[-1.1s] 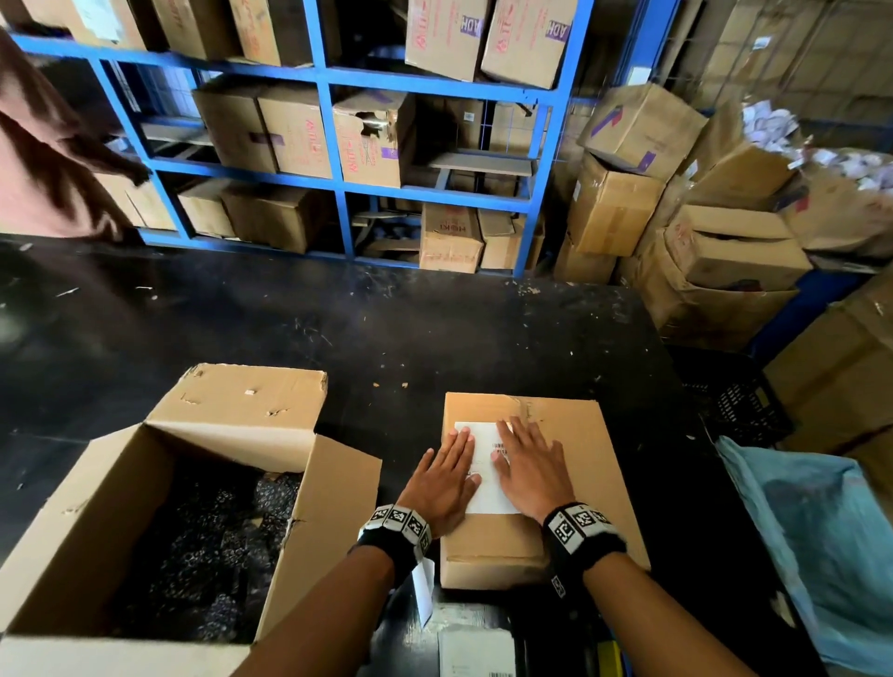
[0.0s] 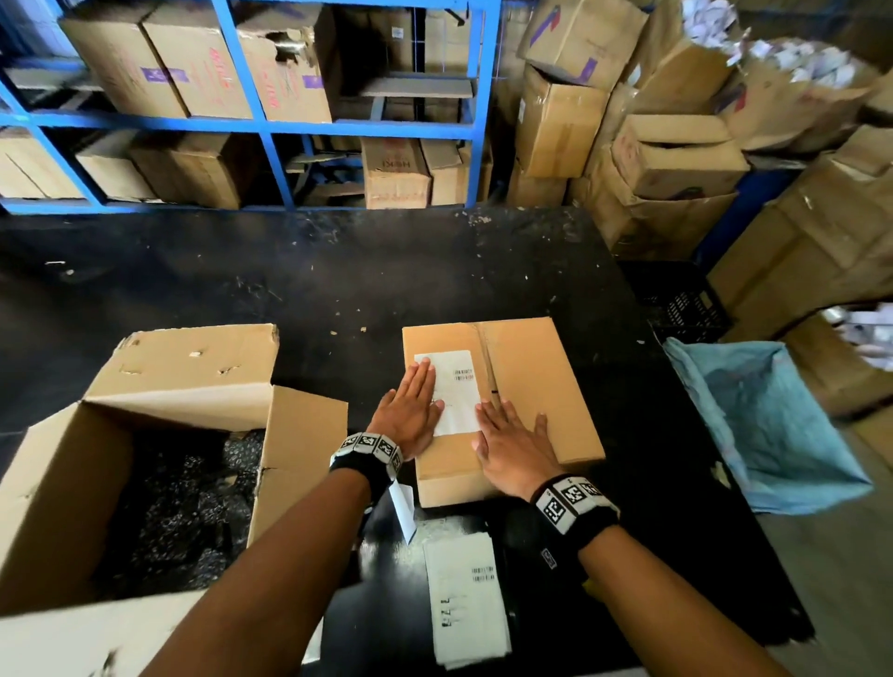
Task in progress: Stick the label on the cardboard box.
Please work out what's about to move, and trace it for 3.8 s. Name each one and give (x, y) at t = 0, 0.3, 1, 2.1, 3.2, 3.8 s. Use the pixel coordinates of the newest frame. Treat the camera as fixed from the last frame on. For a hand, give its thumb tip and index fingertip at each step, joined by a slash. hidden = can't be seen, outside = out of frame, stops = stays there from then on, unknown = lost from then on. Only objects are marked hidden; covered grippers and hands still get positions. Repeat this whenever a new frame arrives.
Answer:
left hand: (441, 401)/(431, 367) (442, 402)/(432, 369) (474, 384)/(469, 358) (429, 467)/(428, 427) (436, 478)/(425, 433) (501, 487)/(480, 421)
right hand: (475, 437)/(478, 402) (481, 452)/(482, 415) (482, 450)/(482, 413) (479, 456)/(482, 417) (457, 487)/(442, 441) (524, 479)/(530, 408)

